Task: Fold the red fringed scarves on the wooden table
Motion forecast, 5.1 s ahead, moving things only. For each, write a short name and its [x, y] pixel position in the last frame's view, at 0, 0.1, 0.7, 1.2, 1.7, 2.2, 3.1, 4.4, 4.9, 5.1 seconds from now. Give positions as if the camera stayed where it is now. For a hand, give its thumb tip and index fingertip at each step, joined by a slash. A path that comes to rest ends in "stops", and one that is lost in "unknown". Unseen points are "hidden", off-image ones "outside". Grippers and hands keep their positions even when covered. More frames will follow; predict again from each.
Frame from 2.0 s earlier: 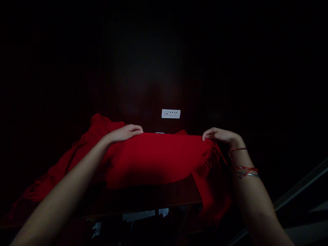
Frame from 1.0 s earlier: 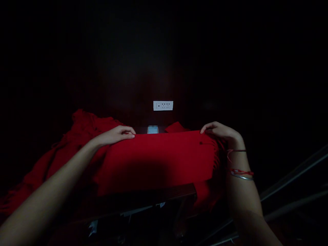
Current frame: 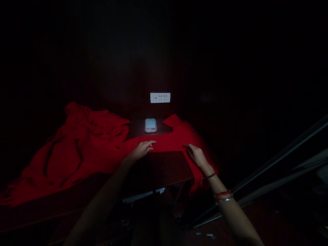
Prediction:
red fringed scarf: [163, 143] [163, 142] [163, 141] [168, 140] [163, 148] [159, 148] [168, 131] [159, 135] [148, 106] [154, 147]
left hand: [153, 147]/[157, 142] [153, 146]/[156, 142] [151, 145]/[155, 145] [150, 136]/[151, 132] [140, 134]/[142, 136] [129, 133]/[130, 128] [142, 136]/[145, 134] [120, 147]/[120, 143] [87, 115]/[93, 113] unknown
right hand: [188, 150]/[185, 147] [189, 148]/[186, 147] [188, 144]/[187, 145] [196, 129]/[193, 130] [203, 134]/[196, 134] [196, 133]/[189, 135] [209, 85]/[204, 88] [206, 103]/[206, 103] [203, 101]/[199, 100] [207, 141]/[201, 138]

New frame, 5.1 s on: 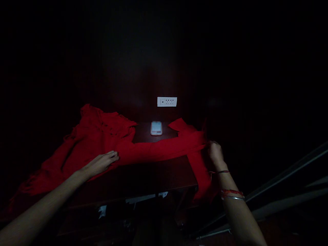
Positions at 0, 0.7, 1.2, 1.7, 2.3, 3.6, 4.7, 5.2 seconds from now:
red fringed scarf: [159, 150] [157, 154] [158, 155] [159, 156] [157, 154] [164, 154] [156, 154] [154, 155]
right hand: [213, 147]/[207, 144] [179, 160]/[175, 157] [181, 165]/[180, 165] [181, 166]/[179, 164] [177, 159]/[178, 149] [194, 148]/[197, 141] [188, 155]/[186, 147] [167, 153]/[166, 145]

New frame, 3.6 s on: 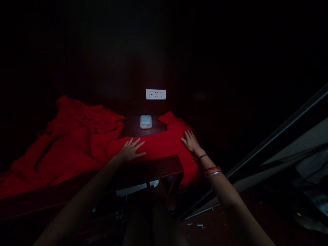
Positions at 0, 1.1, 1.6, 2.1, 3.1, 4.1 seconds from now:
red fringed scarf: [154, 146] [146, 146] [144, 148] [135, 148] [138, 147] [140, 147]
left hand: [145, 154]/[144, 142] [124, 148]/[126, 141] [128, 152]/[131, 143] [112, 149]/[115, 148] [114, 143]/[115, 144] [131, 150]/[134, 142]
right hand: [182, 138]/[185, 132] [177, 145]/[176, 138] [157, 145]/[156, 137] [148, 154]/[145, 146] [155, 147]/[154, 148] [149, 149]/[148, 140]

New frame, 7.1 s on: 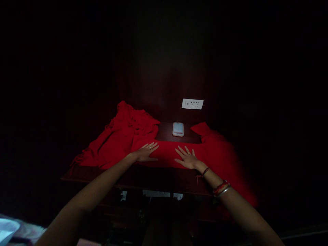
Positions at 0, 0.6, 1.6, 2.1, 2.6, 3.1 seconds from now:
red fringed scarf: [167, 153] [175, 155] [181, 156] stops
left hand: [157, 161]/[159, 147] [172, 158]/[171, 147] [170, 157]/[170, 148] unknown
right hand: [176, 160]/[176, 150] [190, 156]/[189, 149] [216, 159]/[217, 149] [222, 165]/[221, 155] [223, 165]/[225, 159] [216, 151]/[221, 145]

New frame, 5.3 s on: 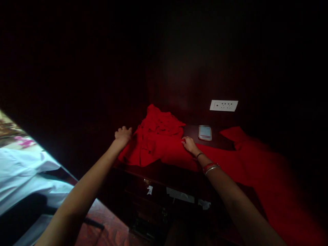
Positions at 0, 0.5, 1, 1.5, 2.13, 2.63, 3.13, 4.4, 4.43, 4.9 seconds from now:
red fringed scarf: [156, 147] [180, 146] [187, 146] [199, 141] [190, 147] [198, 150] [213, 154] [204, 157] [204, 158] [195, 139]
left hand: [132, 135]/[133, 129] [172, 133]/[171, 135] [195, 123]/[194, 125] [170, 134]/[173, 135] [196, 124]/[193, 128] [189, 137]/[187, 136] [164, 134]/[166, 135] [183, 159]/[183, 161] [182, 158]/[183, 161] [159, 116]/[159, 115]
right hand: [182, 142]/[181, 140] [199, 130]/[198, 131] [204, 131]/[199, 128] [246, 114]/[247, 115] [208, 143]/[201, 133] [215, 127]/[214, 129] [298, 114]/[294, 117] [257, 135]/[252, 139] [257, 135]/[253, 139] [253, 126]/[253, 131]

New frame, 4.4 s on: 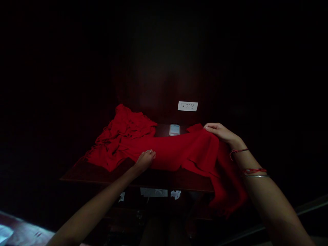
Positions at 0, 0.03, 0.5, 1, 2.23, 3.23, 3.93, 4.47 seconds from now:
red fringed scarf: [172, 152] [172, 152] [161, 136] [137, 130] [158, 151] [158, 144] [160, 155] [162, 142]
left hand: [154, 157]/[155, 158] [154, 156]/[154, 158] [125, 116]/[125, 114] [90, 92]/[90, 100] [144, 147]/[147, 142] [123, 120]/[121, 120] [160, 146]/[161, 140] [150, 130]/[147, 131]
right hand: [206, 129]/[204, 132] [206, 129]/[204, 132] [203, 122]/[204, 125] [195, 113]/[195, 116] [210, 155]/[210, 150] [210, 156]/[209, 151] [184, 146]/[183, 144] [207, 122]/[206, 124]

